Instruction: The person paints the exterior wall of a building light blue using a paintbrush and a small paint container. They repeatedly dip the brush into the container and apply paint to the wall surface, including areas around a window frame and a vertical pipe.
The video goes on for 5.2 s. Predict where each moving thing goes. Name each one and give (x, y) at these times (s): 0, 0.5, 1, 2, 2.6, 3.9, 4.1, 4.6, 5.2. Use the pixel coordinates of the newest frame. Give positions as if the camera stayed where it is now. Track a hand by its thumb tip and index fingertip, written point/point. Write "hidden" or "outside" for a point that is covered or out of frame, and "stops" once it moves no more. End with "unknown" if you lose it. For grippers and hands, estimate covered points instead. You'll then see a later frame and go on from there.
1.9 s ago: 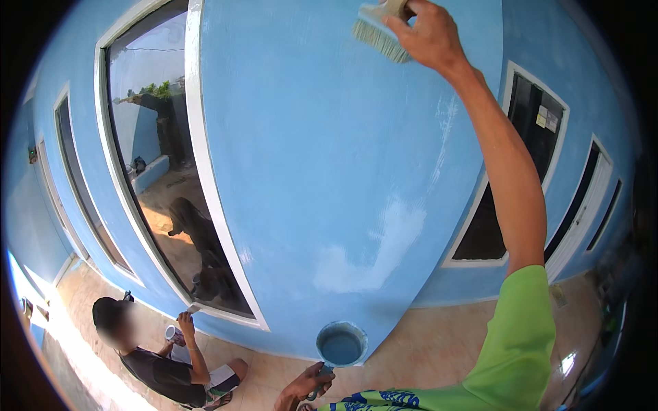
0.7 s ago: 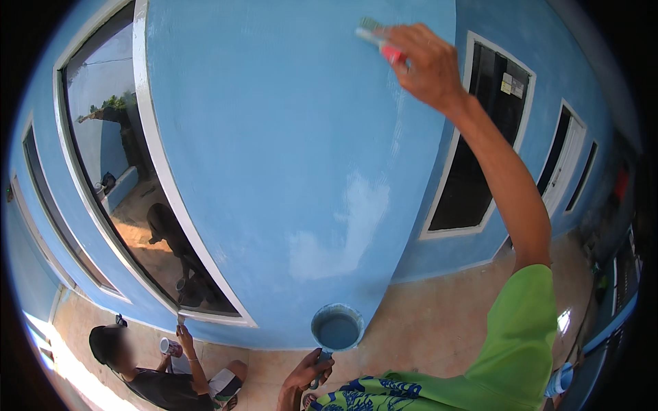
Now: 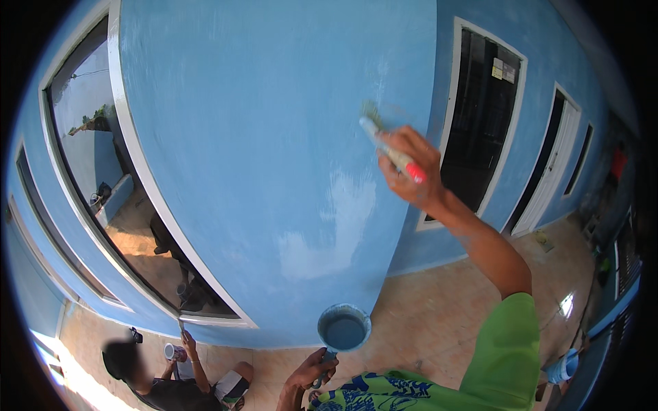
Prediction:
wide paintbrush with red-tipped wooden handle: (389, 146) (434, 64) (446, 67) (342, 308) (383, 281) (364, 254) (368, 191) (384, 24) (368, 167)
small blue paint container with handle: (343, 330) (343, 328) (343, 324) (343, 320) (346, 309) (345, 328) (346, 328) stops
left hand: (337, 361)/(335, 359) (339, 360)/(337, 356) (339, 356)/(337, 353) (343, 354)/(341, 348) (342, 344)/(342, 340) (339, 359)/(337, 358) (340, 356)/(338, 354) stops
right hand: (385, 152)/(380, 137) (415, 60)/(427, 48) (431, 69)/(439, 57) (343, 313)/(342, 307) (391, 279)/(394, 267) (368, 247)/(360, 242) (374, 192)/(367, 180) (391, 44)/(378, 30) outside

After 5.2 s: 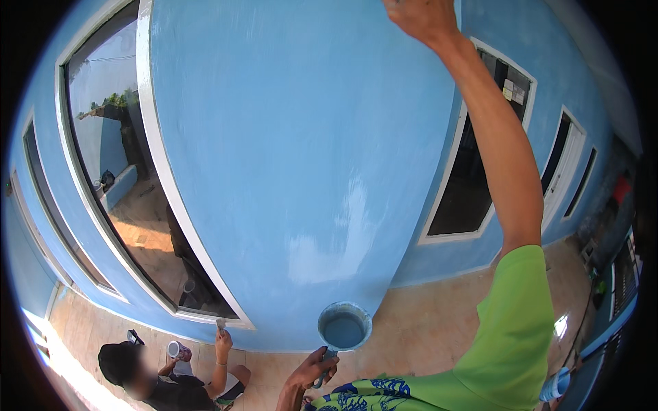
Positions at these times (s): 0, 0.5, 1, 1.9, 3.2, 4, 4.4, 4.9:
wide paintbrush with red-tipped wooden handle: (377, 176) (356, 255) (363, 258) (405, 141) (318, 336) (354, 322) (342, 257) (328, 275)
small blue paint container with handle: (344, 329) (334, 336) (320, 343) (314, 347) (309, 348) (314, 339) (320, 304) (315, 335)
left hand: (338, 359)/(336, 357) (326, 368)/(325, 365) (312, 375)/(311, 372) (308, 381)/(310, 374) (311, 378)/(312, 371) (314, 367)/(315, 365) (319, 334)/(322, 334) (315, 360)/(317, 359)
right hand: outside (358, 254)/(353, 245) (362, 254)/(366, 247) (389, 153)/(399, 142) (316, 340)/(315, 332) (362, 322)/(361, 316) (340, 264)/(345, 248) (332, 278)/(327, 270)

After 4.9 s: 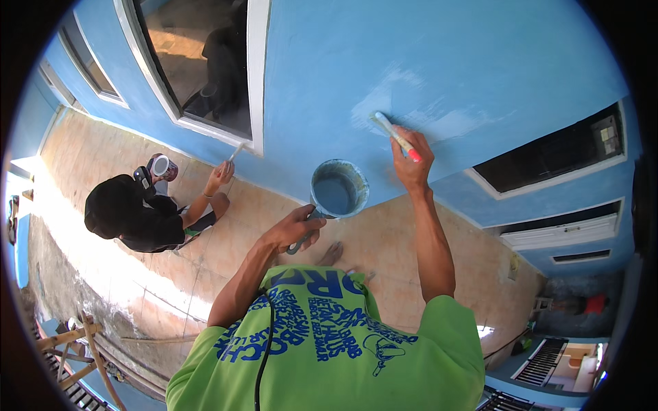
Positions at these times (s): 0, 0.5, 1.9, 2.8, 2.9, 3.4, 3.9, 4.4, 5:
wide paintbrush with red-tipped wooden handle: (393, 133) (370, 139) (448, 75) (348, 154) (345, 162) (380, 158) (428, 154) (381, 169) (399, 164)
small blue paint container with handle: (338, 190) (328, 197) (312, 208) (304, 207) stops
left hand: (325, 220)/(325, 219) (314, 229)/(315, 228) (299, 243)/(300, 234) (291, 244)/(292, 237) (289, 243)/(290, 237) (287, 242)/(286, 240) stops
right hand: (394, 138)/(398, 127) (375, 140)/(373, 130) (434, 72)/(432, 52) (345, 158)/(339, 147) (346, 167)/(340, 156) (378, 166)/(373, 153) (420, 158)/(424, 141) (380, 174)/(377, 155) (398, 167)/(399, 147)

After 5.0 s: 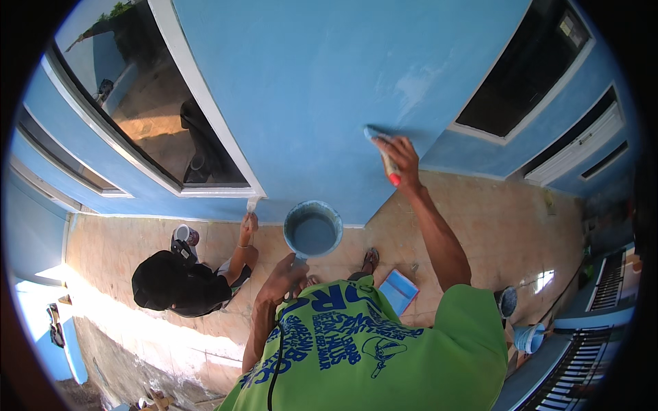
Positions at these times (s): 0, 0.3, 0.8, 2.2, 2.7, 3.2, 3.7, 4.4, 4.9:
wide paintbrush with red-tipped wooden handle: (383, 154) (437, 99) (444, 112) (320, 107) (409, 88) (401, 99) (412, 83) (459, 102) (425, 133)
right hand: (385, 157)/(375, 138) (428, 108)/(424, 88) (440, 110)/(440, 95) (328, 114)/(309, 100) (403, 93)/(401, 78) (401, 103)/(395, 86) (412, 88)/(407, 72) (446, 100)/(448, 87) (422, 135)/(421, 125)

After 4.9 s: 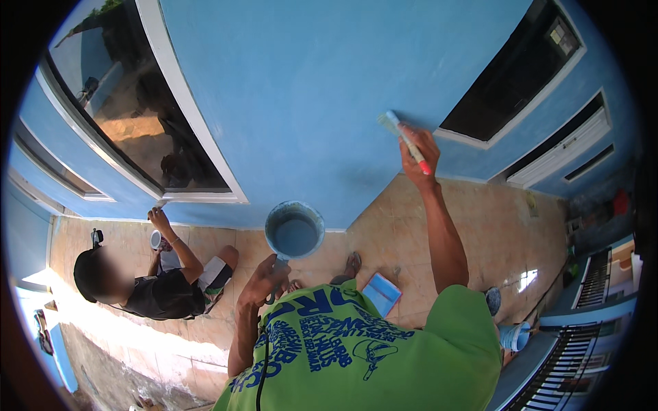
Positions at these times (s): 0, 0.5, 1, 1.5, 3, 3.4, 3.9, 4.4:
wide paintbrush with red-tipped wooden handle: (405, 138) (364, 179) (368, 155) (405, 131) (437, 20) (419, 63) (402, 47) (382, 67)
right hand: (402, 139)/(401, 129) (368, 175)/(363, 166) (373, 148)/(372, 135) (404, 122)/(407, 109) (427, 24)/(429, 2) (414, 55)/(418, 35) (403, 37)/(407, 19) (387, 65)/(382, 44)

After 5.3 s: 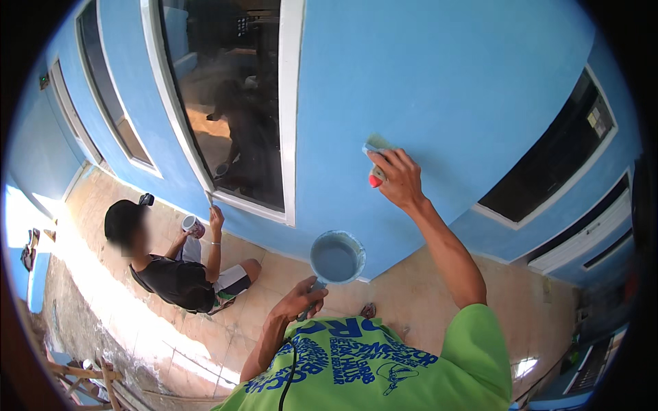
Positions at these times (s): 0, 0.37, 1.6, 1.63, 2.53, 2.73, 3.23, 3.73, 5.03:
wide paintbrush with red-tipped wooden handle: (377, 161) (467, 88) (236, 266) (226, 270) (101, 316) (80, 308) (59, 282) (44, 249) hidden
small blue paint container with handle: (337, 259) (330, 259) (212, 318) (206, 321) (93, 347) (74, 332) (44, 284) (41, 237) (45, 175)
left hand: (327, 291)/(325, 290) (323, 292)/(323, 289) (243, 342)/(242, 338) (234, 345)/(232, 341) (105, 361)/(108, 359) (84, 345)/(86, 343) (50, 294)/(53, 291) (43, 250)/(47, 247) (31, 183)/(32, 187)
right hand: (388, 157)/(377, 140) (462, 93)/(456, 72) (239, 251)/(233, 251) (227, 256)/(221, 258) (98, 317)/(96, 314) (78, 311)/(78, 310) (58, 289)/(60, 290) (43, 257)/(45, 256) (43, 190)/(44, 189)

